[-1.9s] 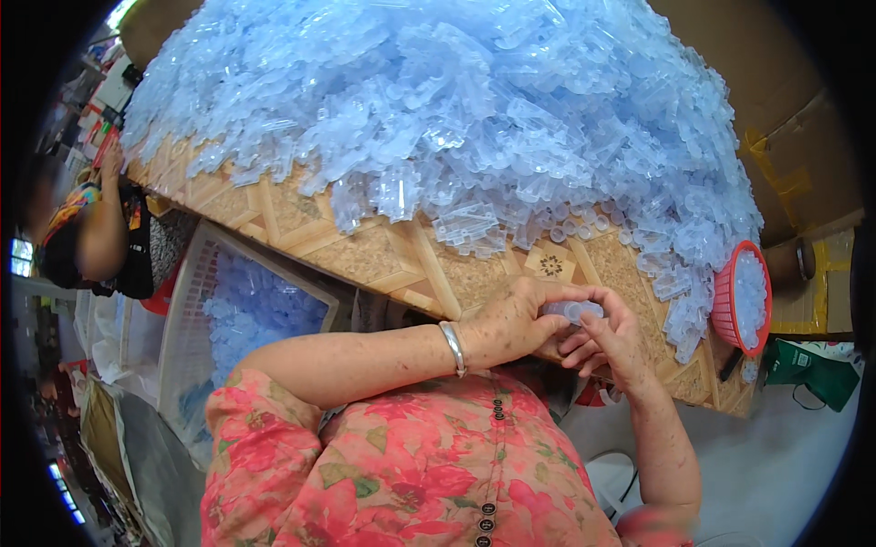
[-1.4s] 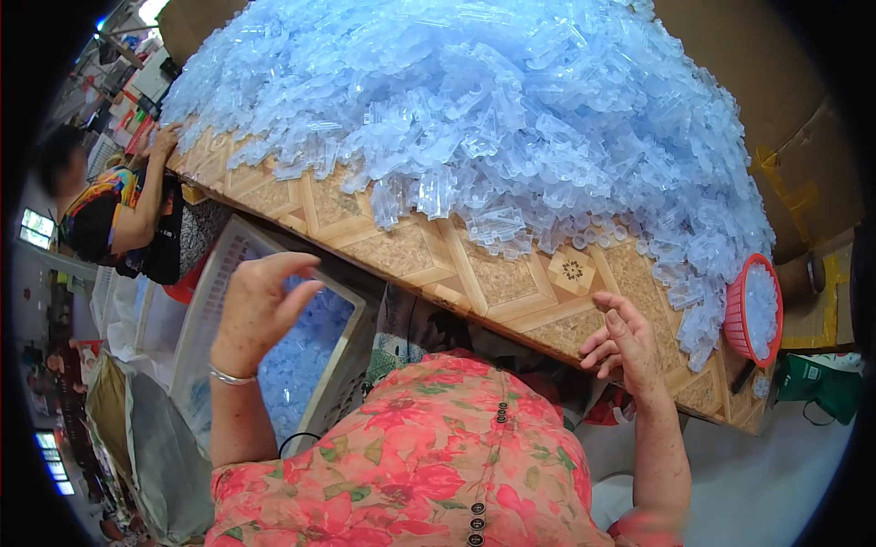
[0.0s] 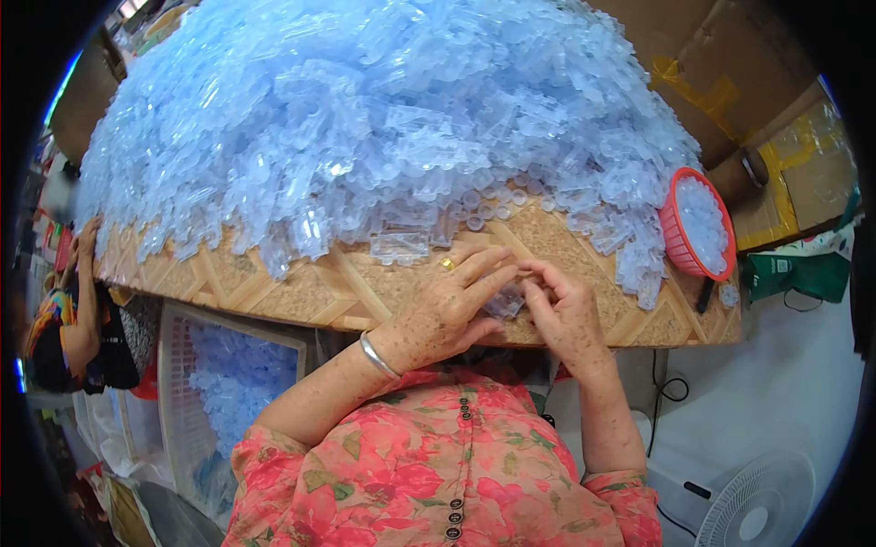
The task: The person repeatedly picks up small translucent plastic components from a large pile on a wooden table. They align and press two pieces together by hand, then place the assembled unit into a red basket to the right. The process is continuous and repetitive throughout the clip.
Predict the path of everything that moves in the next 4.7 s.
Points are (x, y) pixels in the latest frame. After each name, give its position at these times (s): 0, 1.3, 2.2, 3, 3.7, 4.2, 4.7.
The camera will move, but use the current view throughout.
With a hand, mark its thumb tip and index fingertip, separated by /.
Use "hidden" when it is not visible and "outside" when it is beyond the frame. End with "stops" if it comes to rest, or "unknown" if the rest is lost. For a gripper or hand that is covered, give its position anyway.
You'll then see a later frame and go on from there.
translucent blue plastic shell half: (502, 299) (476, 271) (470, 268) (514, 271) (504, 288) stops
translucent blue plastic shell half: (509, 305) (540, 278) (519, 260) (524, 271) (513, 289) stops
left hand: (490, 320)/(512, 267) (478, 292)/(465, 249) (476, 287)/(460, 247) (487, 277)/(493, 259) (489, 293)/(502, 256) (492, 302)/(506, 263) (494, 302)/(507, 266)
right hand: (530, 283)/(522, 266) (550, 277)/(563, 258) (534, 294)/(524, 231) (493, 299)/(539, 232) (483, 326)/(525, 248) stops

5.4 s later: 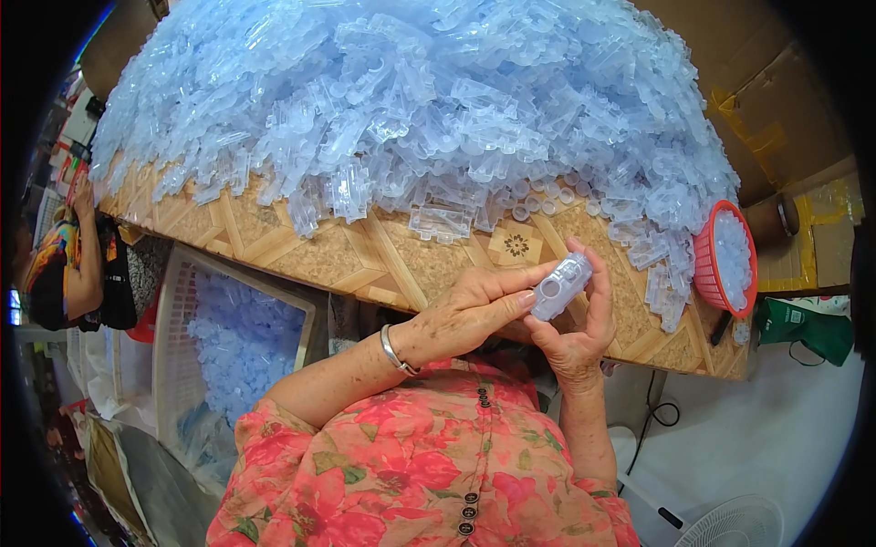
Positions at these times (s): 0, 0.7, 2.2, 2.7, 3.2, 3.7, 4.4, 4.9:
translucent blue plastic shell half: (557, 286) (542, 286) (541, 286) (543, 286) (540, 285) (539, 284) (543, 296) (532, 288)
translucent blue plastic shell half: (564, 289) (547, 289) (545, 289) (547, 289) (544, 288) (543, 289) (547, 298) (537, 290)
small translucent plastic ring: hidden hidden (602, 287) (583, 286) hidden hidden hidden hidden
left hand: (536, 302)/(555, 259) (522, 300)/(540, 266) (523, 301)/(537, 267) (525, 303)/(535, 265) (519, 299)/(538, 269) (525, 300)/(525, 254) (542, 285)/(556, 272) (537, 288)/(557, 264)
right hand: (519, 314)/(583, 249) (546, 304)/(557, 271) (623, 284)/(628, 281) (569, 295)/(580, 273) (538, 294)/(546, 274) (560, 284)/(582, 249) (545, 280)/(545, 283) (547, 274)/(548, 278)

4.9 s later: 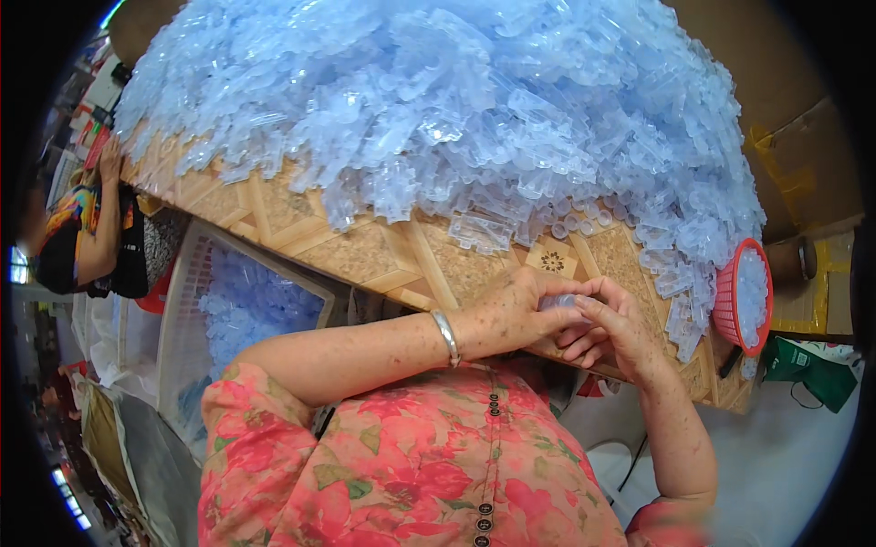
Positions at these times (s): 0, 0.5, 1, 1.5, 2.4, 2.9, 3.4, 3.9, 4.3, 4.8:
translucent blue plastic shell half: (561, 305) (269, 320) hidden hidden hidden hidden hidden hidden hidden hidden
translucent blue plastic shell half: (565, 308) (274, 322) hidden hidden hidden hidden hidden hidden hidden hidden
translucent blue plastic shell half: (480, 234) (480, 234) (517, 283) (568, 302) (577, 285) (570, 272) (579, 291) (583, 296) (584, 298) (586, 304)
translucent blue plastic shell half: hidden hidden (523, 284) (567, 307) (639, 303) (607, 295) (590, 295) (589, 298) stops
left hand: (566, 306)/(588, 284) (268, 317)/(263, 285) (456, 327)/(472, 273) (539, 323)/(572, 256) (562, 288)/(559, 269) (563, 281)/(572, 264) (556, 261)/(576, 262) (566, 284)/(589, 267) (571, 296)/(584, 270) (576, 303)/(590, 270)
right hand: (578, 294)/(576, 296) (526, 286)/(524, 257) (529, 304)/(543, 289) (547, 332)/(556, 311) (622, 337)/(636, 318) (596, 321)/(627, 272) (558, 319)/(620, 270) (554, 323)/(616, 272) stops

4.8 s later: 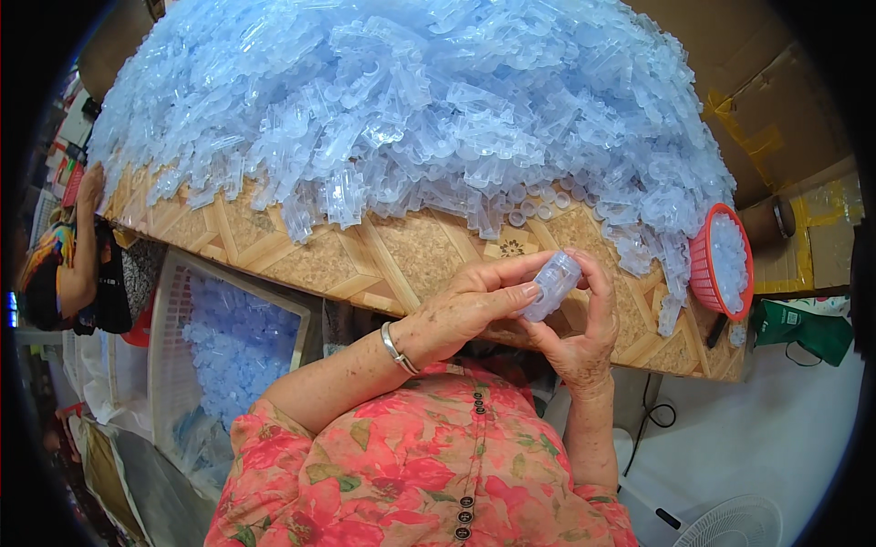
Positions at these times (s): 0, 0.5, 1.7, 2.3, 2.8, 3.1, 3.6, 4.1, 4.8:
translucent blue plastic shell half: (556, 287) (559, 288) (562, 289) (559, 289) (563, 289) (564, 292) (549, 289) (539, 287) (537, 283)
left hand: (538, 287)/(551, 253) (533, 278)/(554, 262) (541, 287)/(560, 261) (536, 296)/(557, 252) (539, 299)/(559, 253) (541, 309)/(561, 251) (525, 299)/(544, 264) (519, 300)/(530, 263) (522, 299)/(530, 260)
right hand: (522, 311)/(574, 253) (514, 316)/(577, 258) (516, 313)/(583, 264) (515, 314)/(576, 260) (518, 314)/(582, 259) (513, 312)/(581, 258) (549, 302)/(571, 265) (543, 298)/(551, 274) (576, 260)/(576, 251)

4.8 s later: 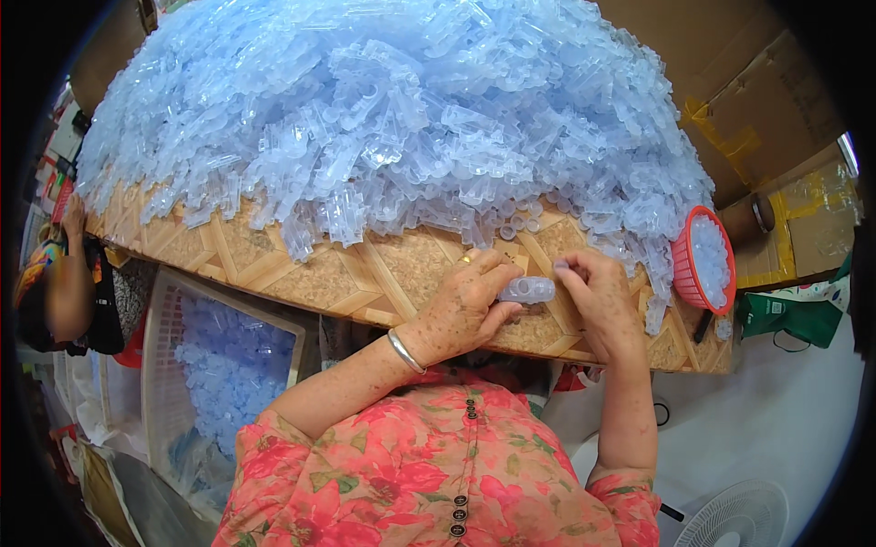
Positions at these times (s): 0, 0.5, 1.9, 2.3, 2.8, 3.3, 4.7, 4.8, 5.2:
translucent blue plastic shell half: (524, 289) (524, 288) (522, 287) (533, 301) (534, 300) (332, 354) hidden hidden hidden
translucent blue plastic shell half: (528, 291) (528, 291) (527, 289) (538, 302) (539, 301) (338, 356) hidden hidden hidden
small translucent plastic ring: (561, 265) (577, 276) hidden hidden hidden hidden hidden hidden hidden
translucent blue plastic shell half: (298, 239) (298, 239) (298, 239) (298, 239) (298, 239) (298, 239) (308, 251) (321, 250) (355, 261)
left hand: (515, 308)/(521, 270) (509, 308)/(516, 269) (531, 291)/(534, 268) (533, 290)/(548, 286) (533, 294)/(547, 285) (328, 357)/(332, 331) (307, 255)/(298, 220) (318, 260)/(314, 225) (350, 275)/(347, 236)
right hand: (564, 268)/(563, 259) (574, 291)/(580, 272) (537, 284)/(540, 275) (533, 287)/(534, 281) (531, 285)/(535, 276) (543, 289)/(539, 270) (546, 293)/(541, 282) unknown

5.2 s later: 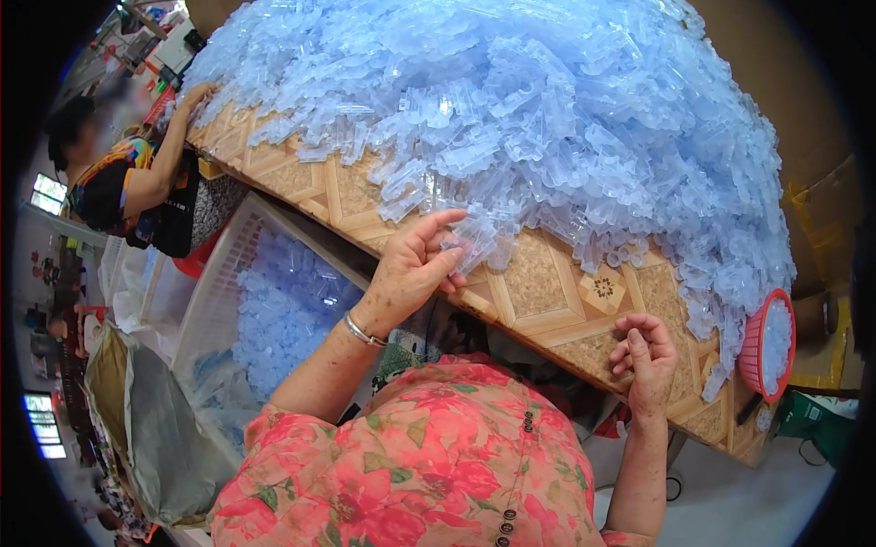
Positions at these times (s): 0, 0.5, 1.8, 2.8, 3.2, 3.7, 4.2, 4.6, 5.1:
translucent blue plastic shell half: (472, 241) (527, 290) (670, 342) (670, 342) (669, 342) (667, 342) (669, 338) (656, 330) (651, 336)
translucent blue plastic shell half: hidden (498, 232) (485, 239) (603, 314) (615, 329) (620, 317) (606, 312) (604, 304) (602, 302)
left hand: (458, 253)/(464, 216) (509, 292)/(525, 265) (486, 264)/(486, 200) (578, 311)/(605, 299) (587, 312)/(615, 323) (598, 292)/(619, 311) (604, 307)/(613, 300) (588, 276)/(614, 286) (591, 288)/(613, 281)
right hand: (629, 330)/(628, 318) (627, 330)/(625, 317) (636, 407)/(634, 419) outside (654, 334)/(659, 320) (653, 349)/(677, 332) (656, 358)/(675, 352) (647, 356)/(658, 315) (634, 350)/(662, 309)

